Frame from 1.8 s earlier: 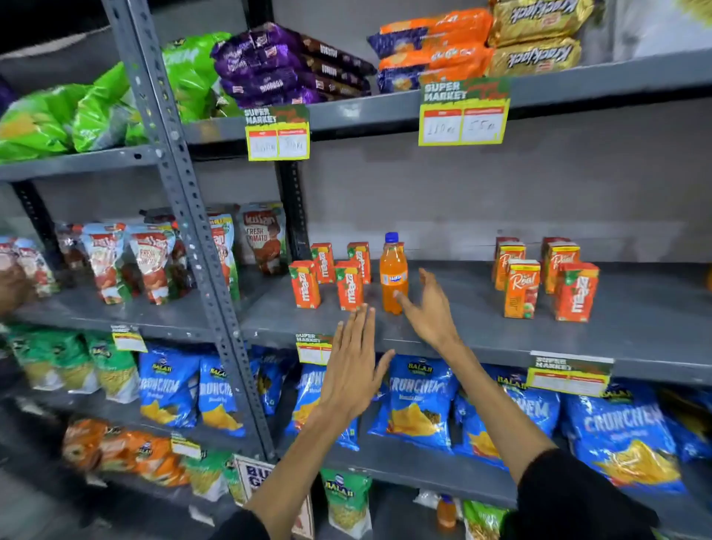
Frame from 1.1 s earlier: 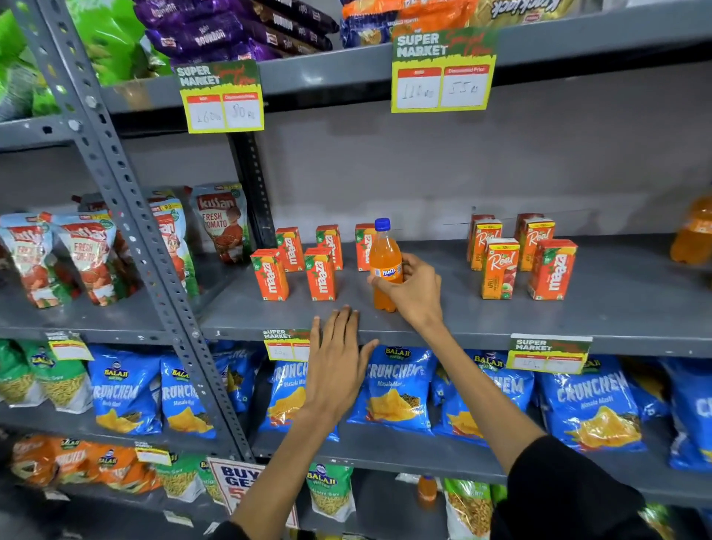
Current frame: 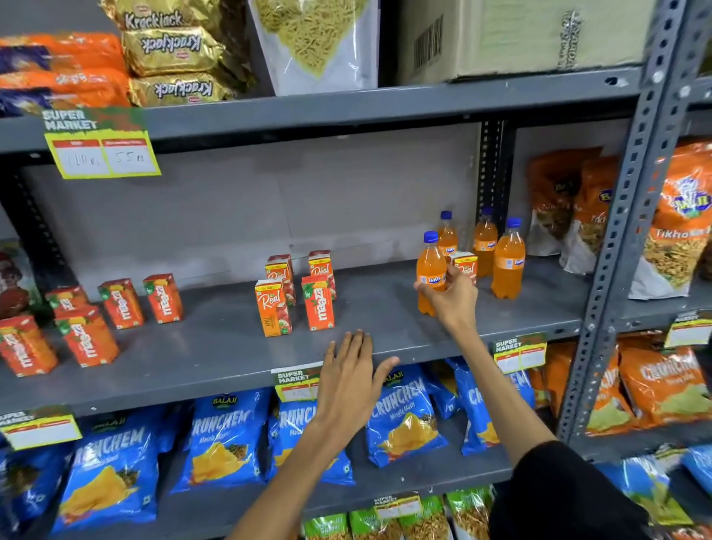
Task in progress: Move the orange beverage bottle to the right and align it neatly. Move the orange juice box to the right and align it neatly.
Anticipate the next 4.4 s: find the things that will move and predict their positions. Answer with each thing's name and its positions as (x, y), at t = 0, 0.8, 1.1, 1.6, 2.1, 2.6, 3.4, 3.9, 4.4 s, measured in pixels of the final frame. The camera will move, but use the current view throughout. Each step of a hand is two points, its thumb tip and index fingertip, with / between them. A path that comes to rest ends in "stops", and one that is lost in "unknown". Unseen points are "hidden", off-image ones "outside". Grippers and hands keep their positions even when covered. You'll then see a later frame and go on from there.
red-orange Maaza juice box: (318, 303) (318, 303) (318, 303) (321, 306) (221, 316) (139, 329) stops
left hand: (393, 356)/(364, 337) (358, 366)/(339, 348) (311, 368)/(292, 351) (309, 369)/(287, 347) (197, 395)/(176, 375) (144, 409)/(127, 382) (146, 400)/(132, 380) (320, 365)/(305, 344) (398, 351)/(375, 333)
right hand: (416, 283)/(431, 270) (381, 322)/(397, 302) (322, 315)/(335, 295) (321, 319)/(327, 302) (216, 333)/(222, 311) (139, 345)/(152, 327) (170, 344)/(187, 321) (362, 304)/(355, 300) (457, 297)/(483, 269)

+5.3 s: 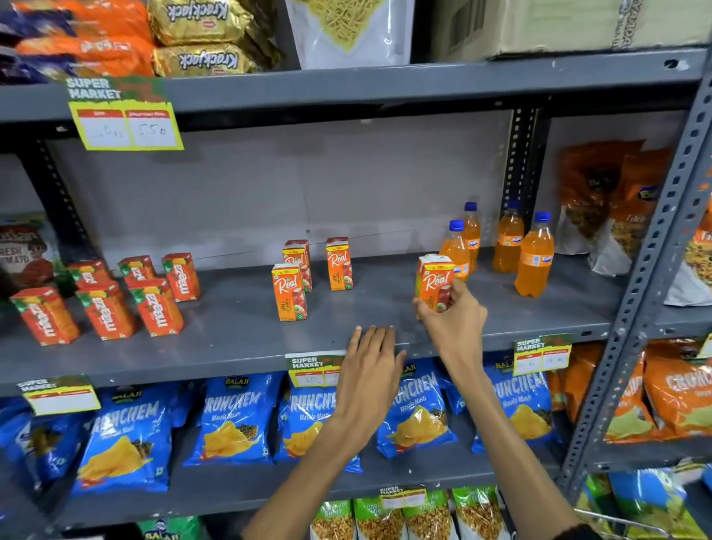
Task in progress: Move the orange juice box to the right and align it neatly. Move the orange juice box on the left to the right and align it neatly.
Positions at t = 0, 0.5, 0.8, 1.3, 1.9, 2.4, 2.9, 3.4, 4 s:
orange Real juice box: (435, 285) (337, 288) (346, 285) stops
left hand: (398, 350)/(388, 333) (344, 350)/(333, 333) (343, 351)/(333, 334) (345, 352)/(333, 332) (137, 370)/(143, 365) (122, 330)/(80, 319) (120, 329)/(94, 328) stops
right hand: (409, 299)/(432, 282) (320, 308)/(343, 292) (326, 303)/(354, 286) (330, 300)/(361, 284) (183, 333)/(201, 309) (132, 331)/(182, 310) (135, 326)/(172, 314) (139, 325)/(177, 311) (140, 326)/(180, 311)

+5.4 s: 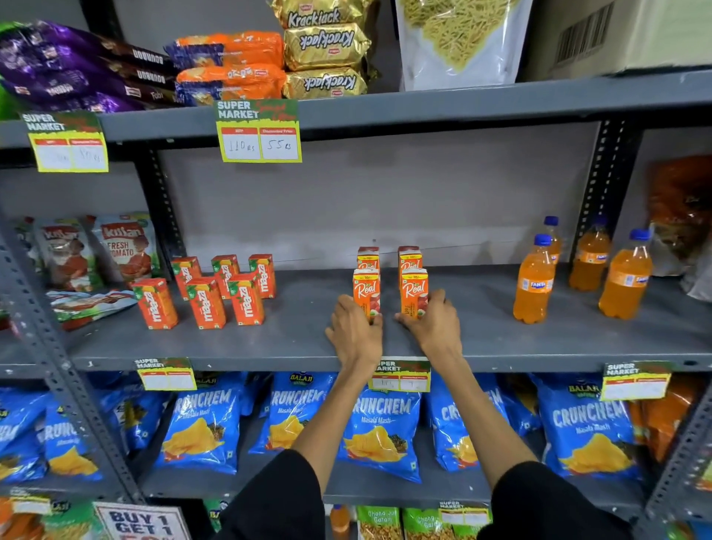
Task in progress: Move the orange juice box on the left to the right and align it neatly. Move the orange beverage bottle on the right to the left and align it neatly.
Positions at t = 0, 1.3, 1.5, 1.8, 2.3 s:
orange Fanta bottle with blue cap: (534, 282) (534, 282) (526, 279) (522, 278) (558, 273)
left hand: (379, 315)/(353, 305) (510, 304)/(501, 297) (554, 309)/(527, 285) (554, 310)/(529, 295) (596, 303)/(561, 286)
right hand: (395, 317)/(428, 303) (543, 296)/(552, 287) (597, 305)/(646, 291) (600, 307)/(652, 296) (607, 305)/(635, 294)

